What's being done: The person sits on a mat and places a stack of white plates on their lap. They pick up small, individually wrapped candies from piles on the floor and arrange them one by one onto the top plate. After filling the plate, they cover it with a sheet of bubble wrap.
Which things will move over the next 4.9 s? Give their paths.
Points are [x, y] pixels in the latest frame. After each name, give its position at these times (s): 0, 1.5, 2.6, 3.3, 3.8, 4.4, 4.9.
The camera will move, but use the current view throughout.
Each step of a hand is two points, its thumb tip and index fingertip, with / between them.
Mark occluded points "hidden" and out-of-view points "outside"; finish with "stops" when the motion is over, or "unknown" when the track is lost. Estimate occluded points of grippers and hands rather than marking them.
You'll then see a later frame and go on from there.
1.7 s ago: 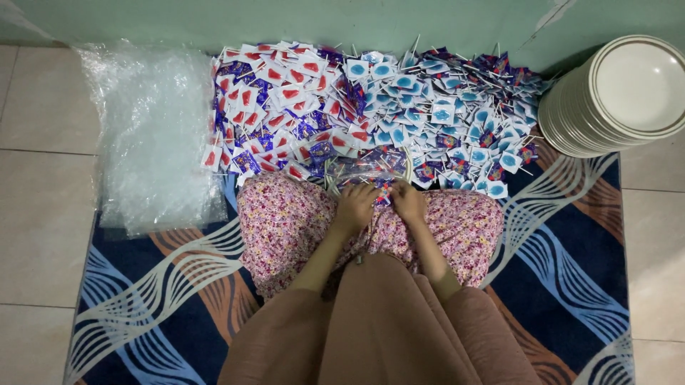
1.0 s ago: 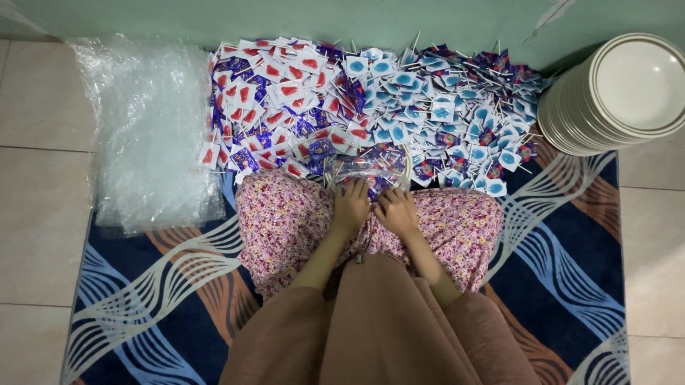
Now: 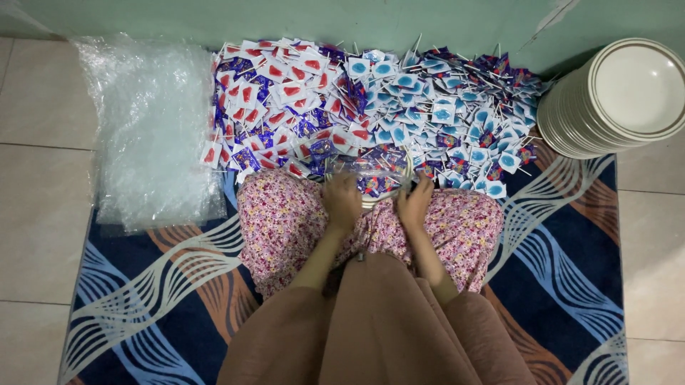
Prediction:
left hand: [353, 190]/[356, 175] [345, 187]/[337, 184] [341, 194]/[337, 185] [344, 189]/[339, 179] [343, 192]/[343, 182] [331, 195]/[330, 188] [343, 187]/[338, 177]
right hand: [402, 191]/[418, 171] [396, 186]/[411, 167] [409, 204]/[411, 191] [410, 189]/[405, 183] [405, 192]/[403, 182] [405, 200]/[407, 196] [407, 187]/[408, 177]

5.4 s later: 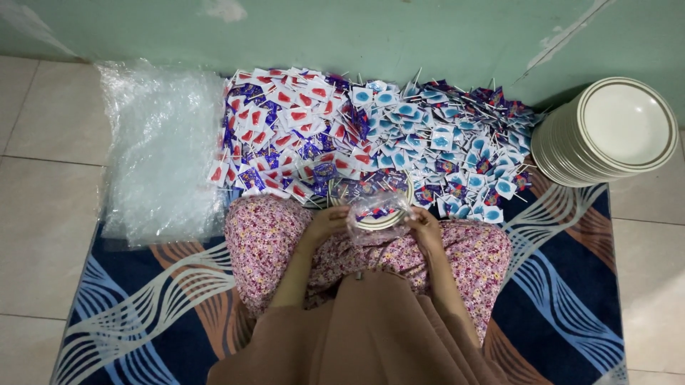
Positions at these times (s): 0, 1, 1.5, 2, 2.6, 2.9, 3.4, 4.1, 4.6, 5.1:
white plate filled with wrapped candies: [371, 199] [371, 199] [371, 199] [371, 199] [371, 199] [371, 199] [374, 191] [383, 198] [415, 150] [409, 149]
clear plastic bag: [375, 207] [373, 205] [374, 203] [374, 203] [371, 210] [372, 210] [376, 210] [380, 218] [406, 174] [403, 164]
left hand: [350, 221]/[349, 205] [340, 221]/[342, 215] [331, 209]/[332, 203] [330, 214]/[336, 212] [328, 203]/[327, 201] [345, 210]/[339, 202] [360, 215]/[347, 198] [357, 230]/[351, 203] [343, 192]/[330, 157] [364, 180]/[352, 159]
right hand: [404, 219]/[409, 207] [416, 228]/[413, 202] [417, 222]/[419, 216] [424, 218]/[423, 213] [431, 204]/[430, 204] [396, 201]/[407, 199] [404, 197]/[428, 187] [416, 213]/[414, 216] [434, 191]/[441, 179] [425, 191]/[436, 177]

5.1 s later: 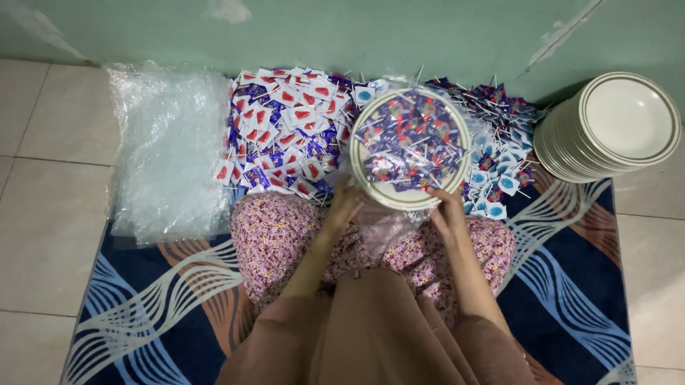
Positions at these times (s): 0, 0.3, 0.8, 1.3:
white plate filled with wrapped candies: [410, 148] [390, 161] [375, 150] [377, 159]
clear plastic bag: [405, 163] [390, 165] [380, 152] [380, 158]
left hand: [365, 178]/[354, 159] [346, 161]/[365, 161] [313, 158]/[346, 144] [317, 165]/[340, 154]
right hand: [427, 190]/[438, 176] [415, 199]/[419, 184] [451, 183]/[430, 183] [434, 178]/[420, 176]

